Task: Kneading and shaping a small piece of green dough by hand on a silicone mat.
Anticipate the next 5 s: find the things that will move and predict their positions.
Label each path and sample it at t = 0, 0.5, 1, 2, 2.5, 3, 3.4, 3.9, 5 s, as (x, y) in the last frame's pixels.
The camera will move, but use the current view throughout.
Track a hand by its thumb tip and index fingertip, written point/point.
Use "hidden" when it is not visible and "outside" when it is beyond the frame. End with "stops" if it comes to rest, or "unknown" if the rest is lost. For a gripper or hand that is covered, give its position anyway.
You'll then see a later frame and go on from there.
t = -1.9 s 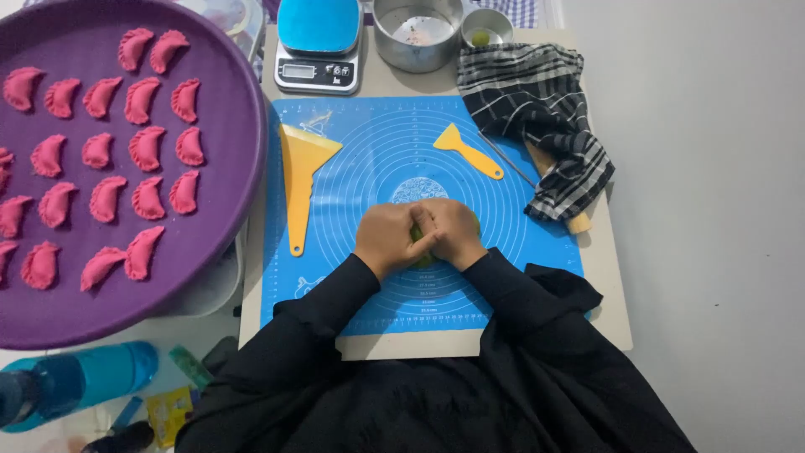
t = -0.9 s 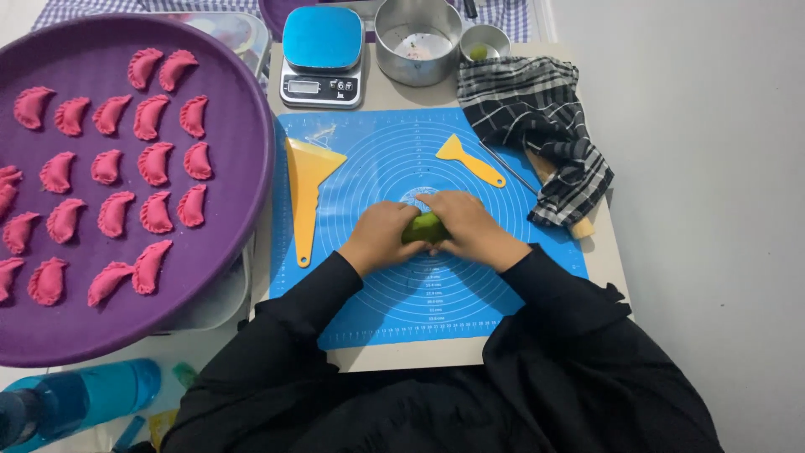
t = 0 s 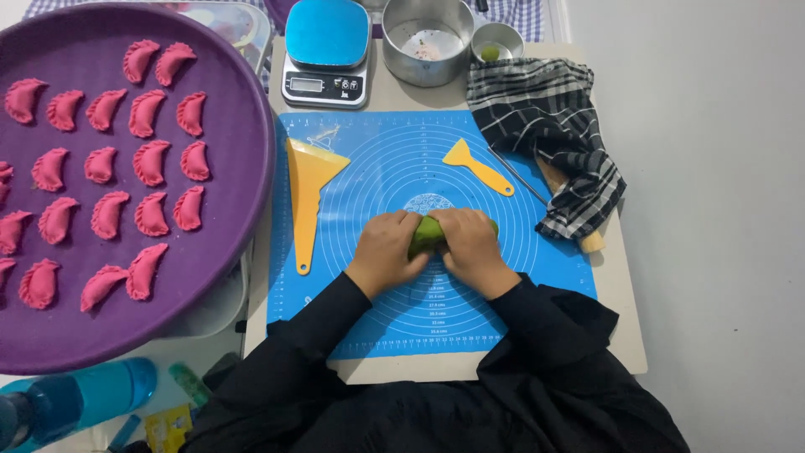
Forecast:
green dough: (429, 233) (431, 232) (430, 234) (447, 230) (433, 229) (432, 230) (432, 230) (425, 192) (395, 200)
left hand: (426, 253)/(421, 222) (421, 255)/(414, 225) (425, 250)/(414, 230) (463, 252)/(441, 177) (456, 251)/(441, 213) (449, 242)/(439, 231) (470, 251)/(443, 224) (457, 219)/(451, 179) (383, 183)/(393, 165)
right hand: (439, 238)/(430, 214) (435, 248)/(430, 214) (434, 247)/(431, 223) (444, 193)/(449, 155) (379, 220)/(384, 166) (399, 219)/(398, 190) (521, 163)/(504, 149) (436, 197)/(413, 204) (431, 233)/(411, 177)

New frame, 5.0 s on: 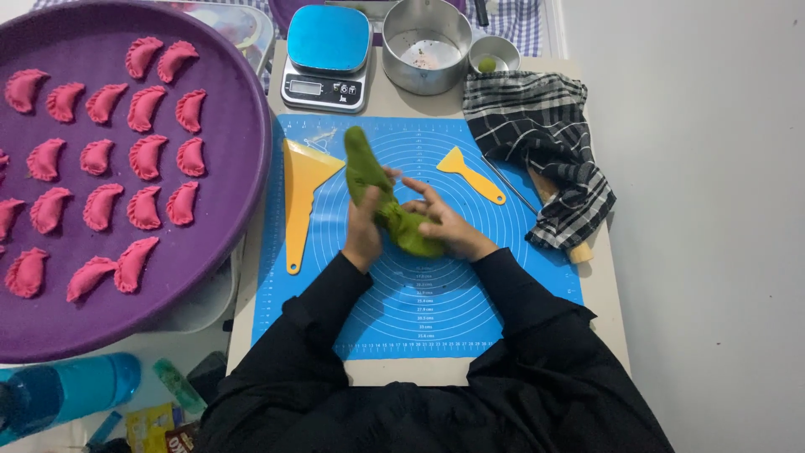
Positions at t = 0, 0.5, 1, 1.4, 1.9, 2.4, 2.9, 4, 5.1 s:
green dough: (387, 201) (421, 196) (423, 214) (419, 220) (422, 229) (423, 231) (424, 234) (435, 245) (376, 198)
left hand: (376, 184)/(387, 167) (420, 199)/(380, 173) (418, 203)/(387, 178) (412, 212)/(409, 186) (410, 221)/(425, 200) (402, 221)/(424, 207) (398, 227)/(434, 216) (406, 249)/(429, 248) (356, 168)/(395, 169)
right hand: (421, 235)/(405, 180) (509, 179)/(450, 163) (456, 186)/(443, 170) (443, 191)/(423, 185) (439, 201)/(416, 207) (440, 208)/(422, 217) (441, 217)/(435, 228) (454, 242)/(433, 240) (387, 254)/(384, 217)

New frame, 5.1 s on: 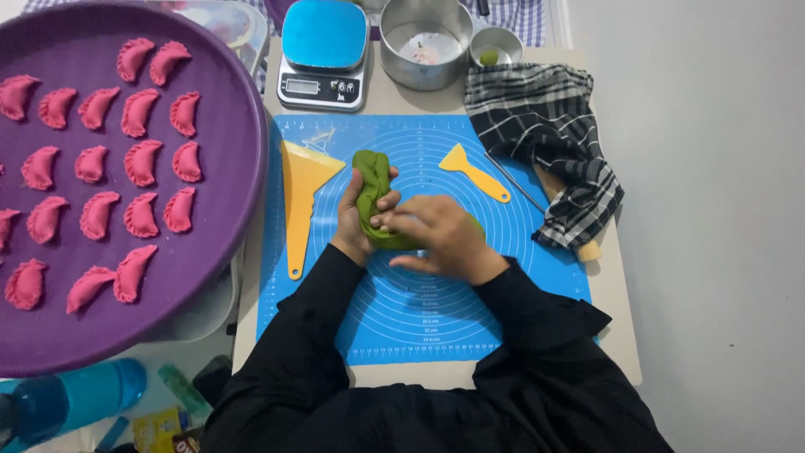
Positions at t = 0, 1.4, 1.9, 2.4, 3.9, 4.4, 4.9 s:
green dough: (375, 201) (404, 208) (385, 208) (405, 218) (430, 225) (440, 246) (432, 231)
left hand: (354, 170)/(394, 170) (421, 200)/(418, 188) (396, 186)/(398, 188) (393, 179)/(426, 188) (444, 248)/(435, 228) (439, 246)/(434, 228) (437, 239)/(432, 230)
right hand: (388, 258)/(384, 222) (420, 298)/(416, 271) (391, 303)/(395, 257) (389, 242)/(389, 224) (432, 222)/(417, 204) (423, 258)/(433, 261) (455, 196)/(448, 213)

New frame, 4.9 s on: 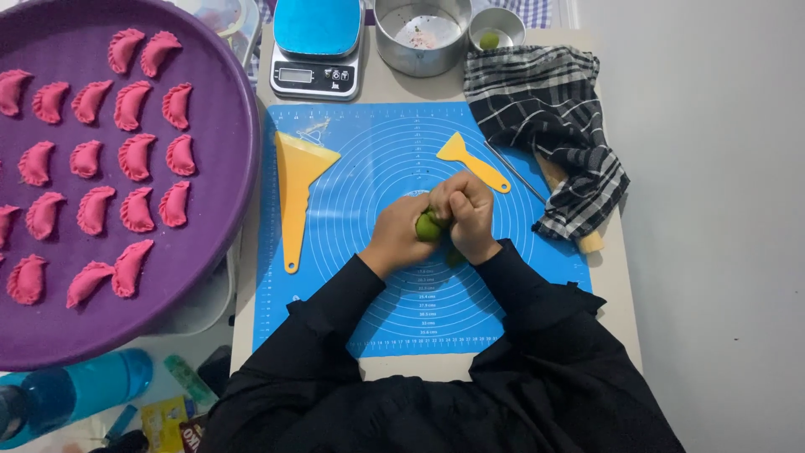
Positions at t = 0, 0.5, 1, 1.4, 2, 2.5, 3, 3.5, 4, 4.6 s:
green dough: (430, 225) (430, 222) (434, 231) (417, 210) (383, 205) (391, 198) (385, 201) (406, 217) (421, 225) (446, 232)
left hand: (436, 233)/(432, 224) (431, 235)/(432, 218) (450, 241)/(436, 219) (425, 219)/(424, 207) (350, 197)/(410, 148) (357, 176)/(402, 158) (402, 188)/(403, 179) (424, 219)/(424, 208) (438, 228)/(416, 192) (402, 193)/(402, 178)
right hand: (454, 190)/(446, 207) (472, 178)/(449, 207) (455, 193)/(455, 228) (462, 199)/(431, 194) (407, 197)/(398, 163) (433, 182)/(463, 135) (432, 192)/(453, 143) (436, 215)/(435, 149) (394, 265)/(387, 177) (450, 170)/(445, 183)

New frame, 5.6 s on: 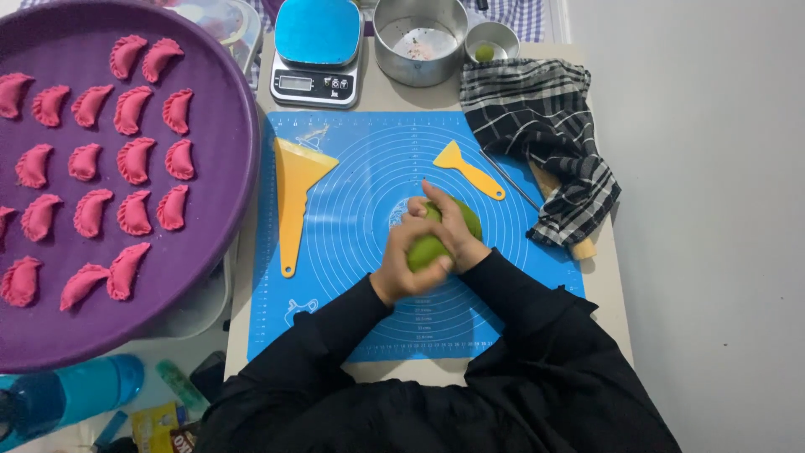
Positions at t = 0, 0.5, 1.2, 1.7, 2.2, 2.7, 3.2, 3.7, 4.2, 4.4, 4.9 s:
green dough: (426, 249) (387, 238) (378, 217) (411, 230) (426, 235) (357, 199) (408, 230) (408, 233) (425, 238) (420, 234) (410, 246)
left hand: (452, 257)/(456, 243) (380, 222)/(405, 210) (360, 189)/(391, 177) (414, 222)/(431, 174) (457, 249)/(446, 219) (381, 186)/(367, 175) (409, 185)/(428, 194) (378, 214)/(415, 213) (419, 209)/(400, 166) (449, 256)/(428, 185) (435, 253)/(426, 241)
right hand: (427, 179)/(424, 215) (404, 227)/(400, 237) (426, 193)/(412, 209) (429, 247)/(424, 223) (472, 233)/(448, 179) (436, 269)/(426, 175) (390, 275)/(393, 214) (393, 240)/(398, 244) (436, 195)/(406, 207) (448, 187)/(415, 169) (429, 201)/(389, 220)

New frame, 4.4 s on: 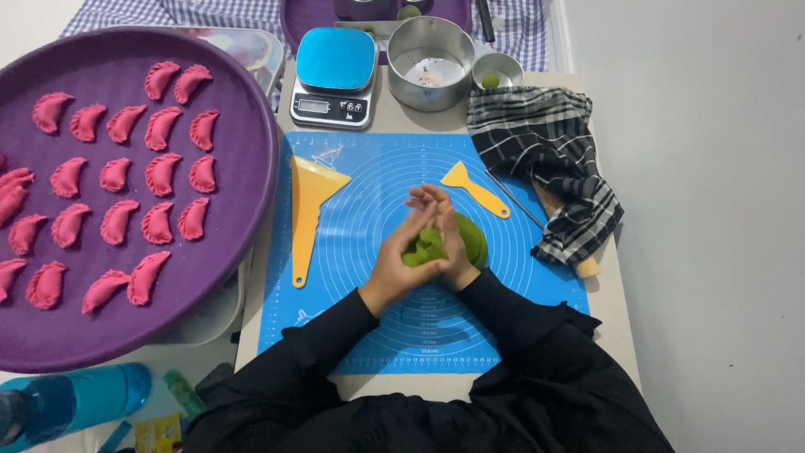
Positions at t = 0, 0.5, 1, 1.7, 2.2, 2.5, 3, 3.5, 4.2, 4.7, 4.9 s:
green dough: (426, 248) (417, 260) (419, 255) (411, 242) (419, 248) (421, 246) (406, 258) (408, 284) (430, 242) (429, 264) (428, 274)
left hand: (455, 270)/(435, 202) (441, 268)/(432, 255) (436, 260)/(435, 252) (407, 270)/(392, 207) (390, 213)/(395, 240) (385, 210)/(394, 240) (402, 221)/(426, 226) (428, 246)/(420, 255) (421, 259)/(423, 210) (440, 279)/(439, 237) (436, 271)/(435, 245)
right hand: (454, 204)/(423, 187) (436, 217)/(397, 236) (435, 210)/(399, 228) (385, 251)/(388, 219) (423, 247)/(412, 234) (431, 247)/(418, 232) (404, 257)/(405, 253) (370, 289)/(392, 288) (437, 234)/(439, 247) (401, 274)/(413, 263) (391, 283)/(412, 277)

